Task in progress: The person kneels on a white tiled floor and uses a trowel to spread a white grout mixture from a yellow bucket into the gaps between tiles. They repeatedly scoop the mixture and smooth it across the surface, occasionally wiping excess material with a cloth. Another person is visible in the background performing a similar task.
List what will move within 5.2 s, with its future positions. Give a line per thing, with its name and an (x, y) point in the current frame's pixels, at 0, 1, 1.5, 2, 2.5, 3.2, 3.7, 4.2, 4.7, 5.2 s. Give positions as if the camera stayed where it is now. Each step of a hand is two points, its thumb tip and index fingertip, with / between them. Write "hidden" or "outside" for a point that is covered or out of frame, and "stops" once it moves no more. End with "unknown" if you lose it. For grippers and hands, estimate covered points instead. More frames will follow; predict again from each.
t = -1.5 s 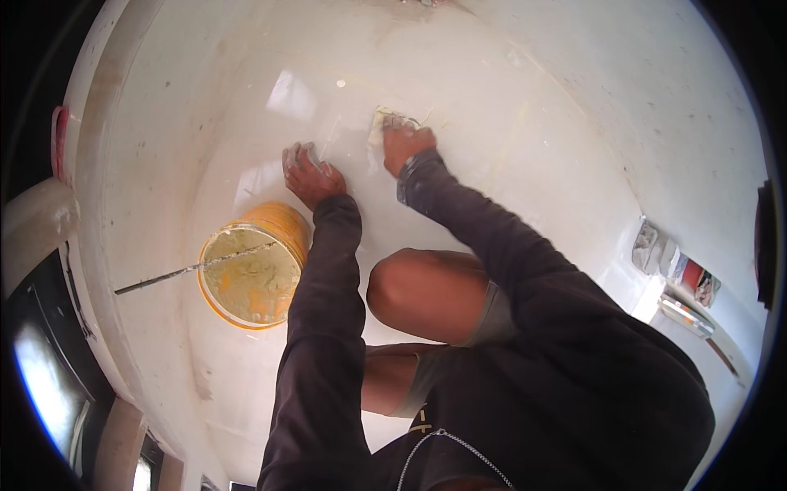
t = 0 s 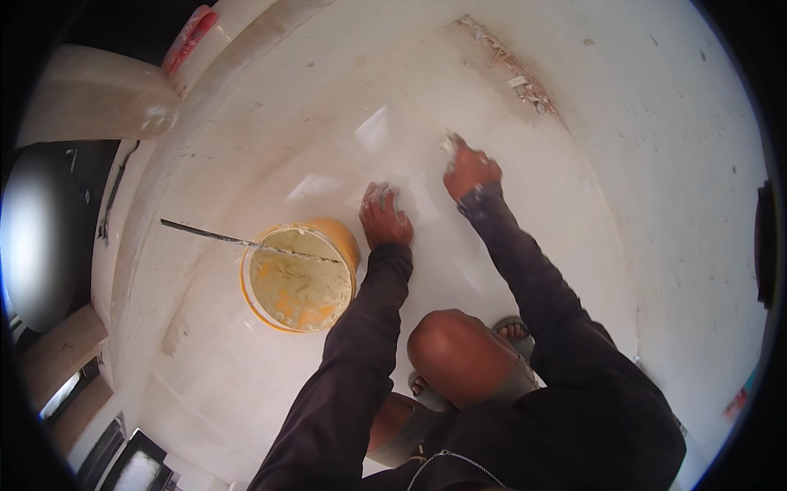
flat grout-covered trowel: (453, 147) (379, 83) (409, 68) (425, 107) (506, 233) (555, 305) (515, 253) (512, 248) (526, 252) (504, 297)
left hand: (398, 213)/(394, 192) (398, 216)/(394, 194) (404, 215)/(400, 192) (404, 213)/(398, 190) (400, 207)/(398, 188) (379, 247)/(381, 229) (375, 372)/(368, 358) (340, 372)/(335, 359) (344, 376)/(341, 362) (274, 327)/(272, 303)
right hand: (458, 165)/(457, 139) (379, 98)/(385, 89) (425, 66)/(407, 62) (448, 104)/(439, 102) (520, 238)/(503, 231) (555, 316)/(557, 296) (508, 263)/(515, 247) (516, 264)/(518, 246) (526, 261)/(527, 245) (506, 310)/(503, 297)

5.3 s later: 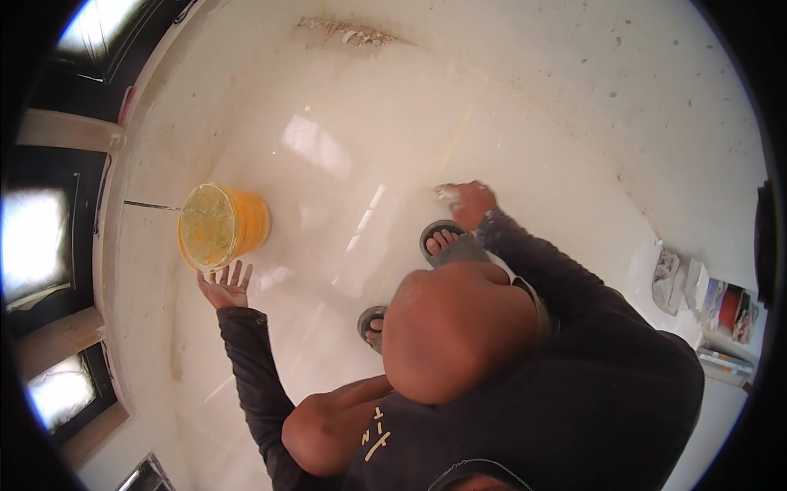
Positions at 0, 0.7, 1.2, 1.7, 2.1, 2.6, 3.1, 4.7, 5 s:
yellow grout bucket with mixing rod: (223, 225) (225, 231) (228, 228) (224, 229) (226, 230) (222, 234) (267, 361) (383, 455) (383, 460)
flat grout-covered trowel: (446, 194) (495, 134) (460, 145) (476, 104) (485, 104) (488, 121) (371, 106) (385, 73) (365, 75)
left hand: (197, 269)/(213, 266) (206, 261)/(213, 259) (208, 259)/(214, 256) (207, 261)/(214, 257) (207, 262)/(215, 257) (218, 271)/(223, 267) (274, 400)/(280, 394) (445, 468)/(444, 459) (418, 465)/(417, 458)
right hand: (456, 204)/(441, 190) (506, 124)/(487, 129) (479, 146)/(462, 150) (497, 104)/(477, 107) (508, 104)/(486, 104) (498, 123)/(478, 119) (387, 96)/(374, 113) (386, 62)/(380, 72) (370, 65)/(361, 76)

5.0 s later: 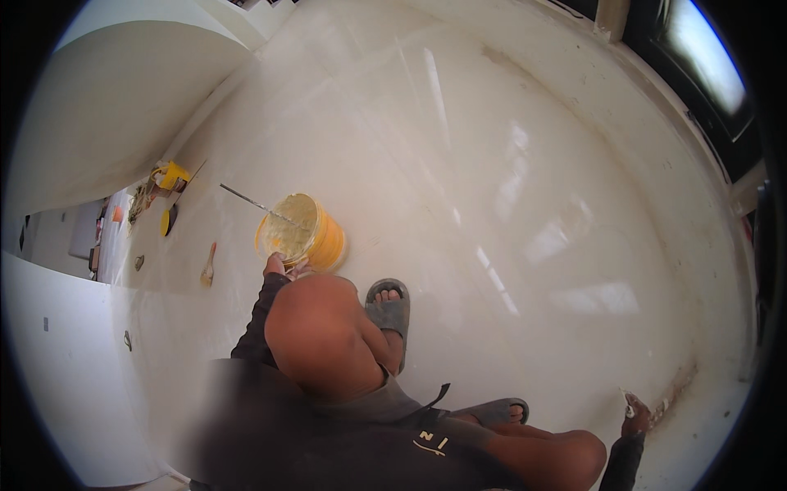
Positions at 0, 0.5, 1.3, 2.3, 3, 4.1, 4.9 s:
yellow grout bucket with mixing rod: (305, 233) (299, 194) (272, 168) (296, 208) (295, 241) (310, 104) (310, 104)
flat grout-covered trowel: (628, 404) (661, 310) (533, 113) (447, 22) (382, 42) (376, 62) (343, 94)
left hand: (284, 266)/(291, 263) (279, 211)/(282, 211) (257, 174)/(262, 187) (269, 227)/(282, 243) (252, 263)/(268, 276) (363, 71)/(357, 80) (375, 96)/(369, 102)
right hand: (631, 412)/(630, 401) (661, 320)/(661, 303) (537, 120)/(537, 116) (444, 20)/(450, 22) (383, 36)/(382, 39) (375, 55)/(377, 57) (341, 93)/(328, 101)

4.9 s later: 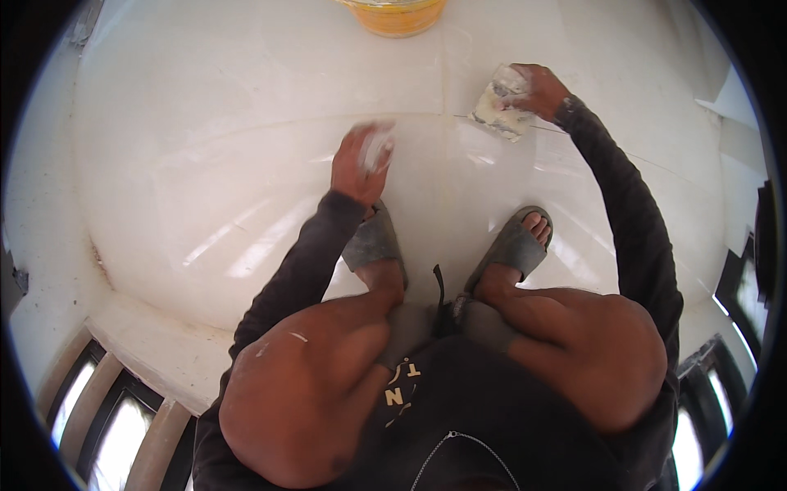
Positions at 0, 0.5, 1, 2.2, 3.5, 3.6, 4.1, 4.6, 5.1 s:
flat grout-covered trowel: (503, 102) (475, 101) (479, 112) (535, 111) (585, 135) (589, 125) (593, 124) (641, 217) (637, 237)
left hand: (390, 147)/(388, 129) (384, 205)/(385, 191) (382, 198)/(380, 187) (377, 198)/(377, 185) (372, 201)/(367, 187) (373, 201)/(367, 186) (370, 183)/(366, 173) (479, 94)/(488, 54) (478, 108)/(471, 51)
right hand: (503, 100)/(508, 68) (471, 105)/(467, 67) (476, 117)/(473, 83) (532, 113)/(526, 80) (582, 136)/(577, 105) (588, 125)/(588, 95) (596, 119)/(601, 95) (658, 210)/(652, 205) (653, 236)/(641, 233)

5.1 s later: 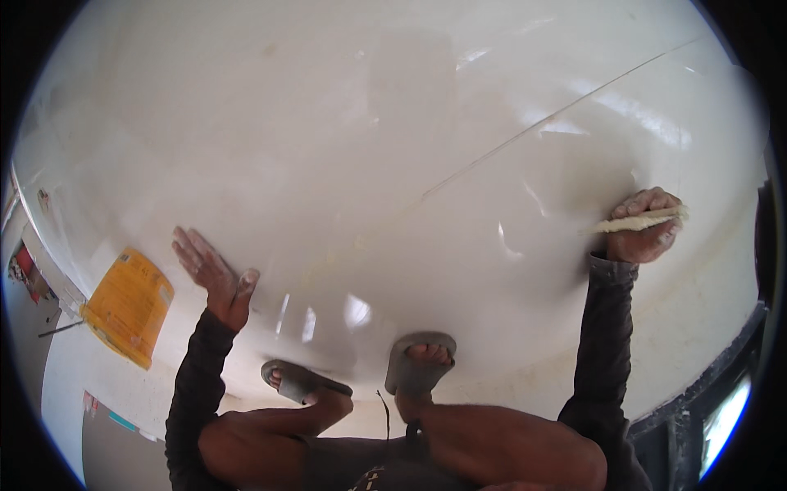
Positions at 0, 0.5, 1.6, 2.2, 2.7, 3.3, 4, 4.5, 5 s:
yellow grout bucket with mixing rod: (128, 306) (128, 306) (130, 304) (129, 297) (200, 376) (272, 435) (272, 444) (249, 416) (227, 407)
flat grout-covered trowel: (639, 221) (616, 177) (421, 92) (435, 177) (347, 180) (304, 217) (237, 257) (255, 107) (516, 27)
left hand: (254, 274)/(191, 236) (254, 235)/(203, 208) (134, 345)/(137, 326) (142, 330)/(145, 312) (214, 398)/(212, 378) (295, 441)/(293, 426) (299, 448)/(293, 432) (274, 430)/(267, 408) (251, 434)/(241, 406)
right hand: (671, 219)/(649, 200) (656, 172)/(638, 159) (429, 124)/(387, 51) (433, 190)/(398, 130) (352, 205)/(328, 152) (301, 229)/(267, 191) (250, 274)/(222, 247) (270, 118)/(219, 59) (522, 38)/outside

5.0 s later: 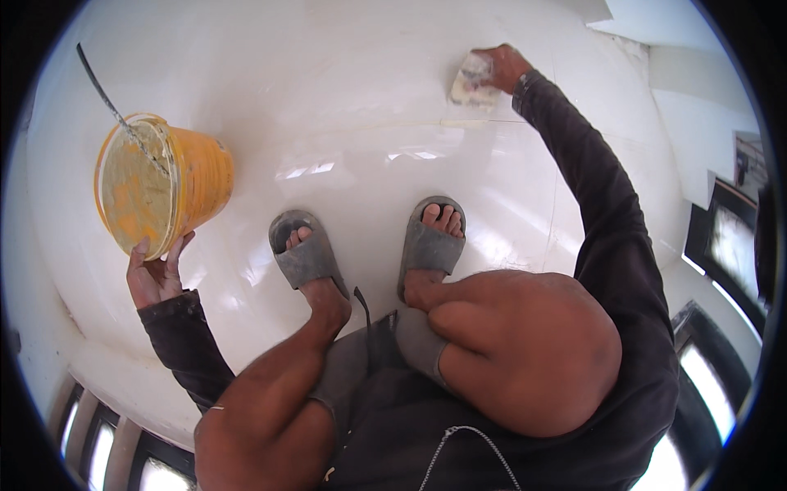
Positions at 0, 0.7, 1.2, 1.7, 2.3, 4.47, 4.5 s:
flat grout-covered trowel: (475, 80) (492, 111) (437, 124) (438, 111) (420, 81) (520, 124) (518, 124)
right hand: (475, 84)/(473, 52) (488, 115)/(485, 80) (436, 131)/(432, 95) (428, 114)/(421, 73) (423, 95)/(414, 68) (518, 118)/(513, 88) (519, 117)/(515, 87)

